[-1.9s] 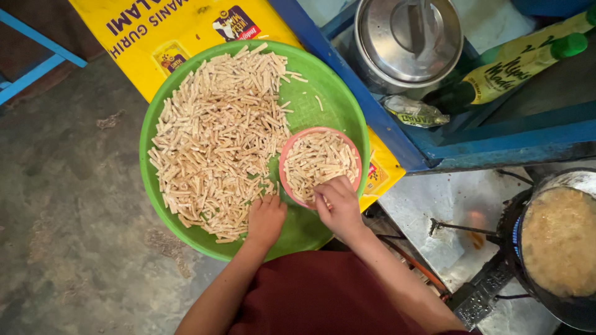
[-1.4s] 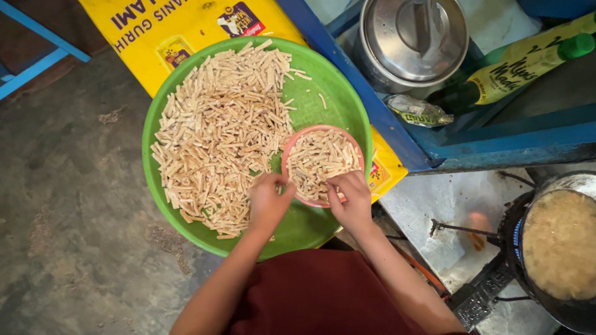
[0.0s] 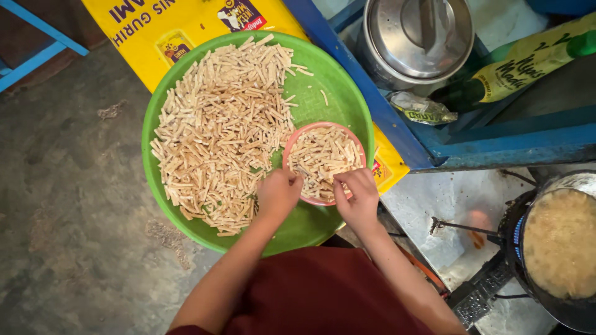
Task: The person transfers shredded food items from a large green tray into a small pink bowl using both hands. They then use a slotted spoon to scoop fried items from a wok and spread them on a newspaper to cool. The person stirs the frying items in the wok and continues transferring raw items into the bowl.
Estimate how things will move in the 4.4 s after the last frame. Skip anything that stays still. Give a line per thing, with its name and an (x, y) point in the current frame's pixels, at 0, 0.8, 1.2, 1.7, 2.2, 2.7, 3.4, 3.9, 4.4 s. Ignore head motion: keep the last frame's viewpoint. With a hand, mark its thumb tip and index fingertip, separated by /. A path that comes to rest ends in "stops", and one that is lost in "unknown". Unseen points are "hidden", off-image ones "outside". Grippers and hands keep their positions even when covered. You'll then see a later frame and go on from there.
left hand: (301, 176)/(294, 184) (252, 196)/(248, 195) (300, 172)/(294, 171) (288, 173)/(285, 170) (242, 203)/(233, 198) (239, 199)/(238, 198) (265, 166)/(266, 164) (253, 191)/(253, 188) (311, 166)/(305, 160)
right hand: (336, 181)/(338, 179) (334, 181)/(333, 178) (336, 180)/(337, 178) (336, 181)/(335, 177) (333, 180)/(334, 177) (334, 179)/(334, 176) (320, 162)/(316, 152) (314, 167)/(311, 151) (347, 147)/(350, 134)

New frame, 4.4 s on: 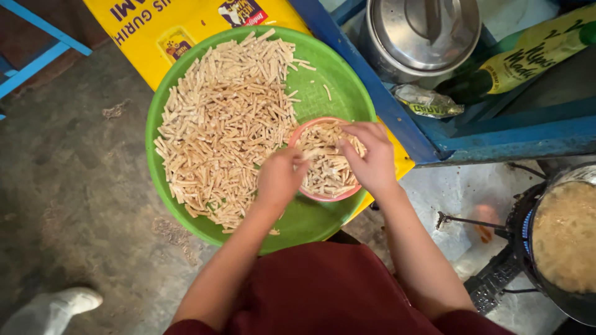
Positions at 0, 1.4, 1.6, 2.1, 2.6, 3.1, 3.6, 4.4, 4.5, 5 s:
small bunch of raw cracker sticks: hidden hidden hidden hidden hidden (236, 141) (317, 139) (328, 143) (328, 143) (332, 147)
left hand: (307, 163)/(300, 157) (240, 161)/(232, 166) (229, 165)/(225, 170) (182, 159)/(180, 159) (195, 156)/(189, 146) (238, 150)/(234, 144) (314, 144)/(314, 136) (325, 148)/(326, 139) (329, 149)/(330, 138) (322, 148)/(327, 139)
right hand: (342, 142)/(344, 129) (332, 159)/(332, 146) (332, 159)/(332, 147) (331, 160)/(331, 147) (331, 158)/(332, 146) (317, 161)/(317, 147) (326, 149)/(324, 134) (337, 152)/(338, 131) (335, 148)/(333, 137) (341, 147)/(341, 140)

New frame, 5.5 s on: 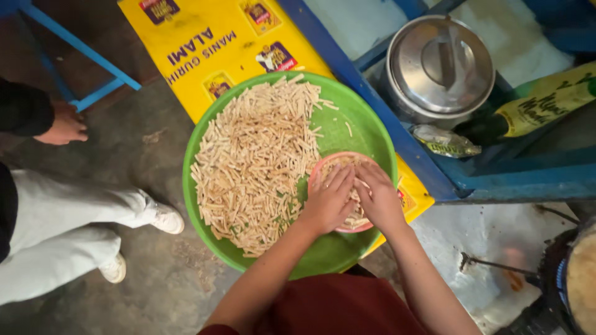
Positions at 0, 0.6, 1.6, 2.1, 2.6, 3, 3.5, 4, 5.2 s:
small bunch of raw cracker sticks: hidden hidden hidden (211, 153) (339, 170) (351, 174) hidden hidden hidden
left hand: (353, 203)/(351, 170) (253, 178)/(257, 161) (197, 171)/(198, 167) (211, 157)/(210, 149) (340, 174)/(343, 161) (344, 176)/(340, 166) (340, 172)/(337, 168) (338, 175)/(332, 169) (343, 197)/(336, 173)
right hand: (357, 184)/(356, 168) (353, 185)/(355, 163) (358, 178)/(352, 170) (348, 178)/(348, 168) (349, 179)/(348, 174) (358, 180)/(359, 172) (342, 188)/(353, 157) (336, 188)/(347, 152) (318, 139)/(310, 131)

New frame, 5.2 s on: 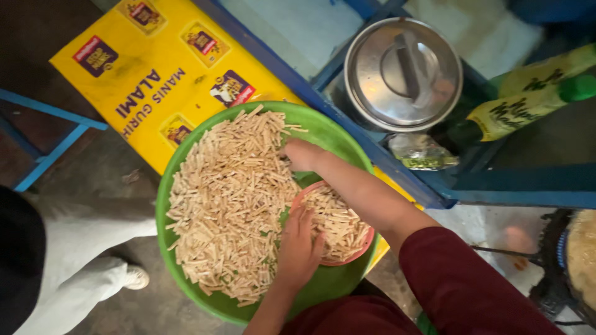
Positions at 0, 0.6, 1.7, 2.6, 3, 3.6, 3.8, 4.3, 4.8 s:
left hand: (323, 234)/(310, 210) (314, 221)/(303, 195) (302, 226)/(290, 214) (300, 234)/(297, 225) (300, 232)/(302, 228) (294, 237)/(297, 231) (297, 255)/(292, 247) (292, 271)/(289, 266) (293, 271)/(287, 251)
right hand: (293, 165)/(283, 158) (321, 189)/(323, 186) (340, 216)/(339, 214) (339, 179)/(344, 175) (328, 170)/(343, 187) (352, 175)/(351, 169) (360, 215)/(357, 207) (332, 262)/(328, 255) (319, 288)/(316, 273)

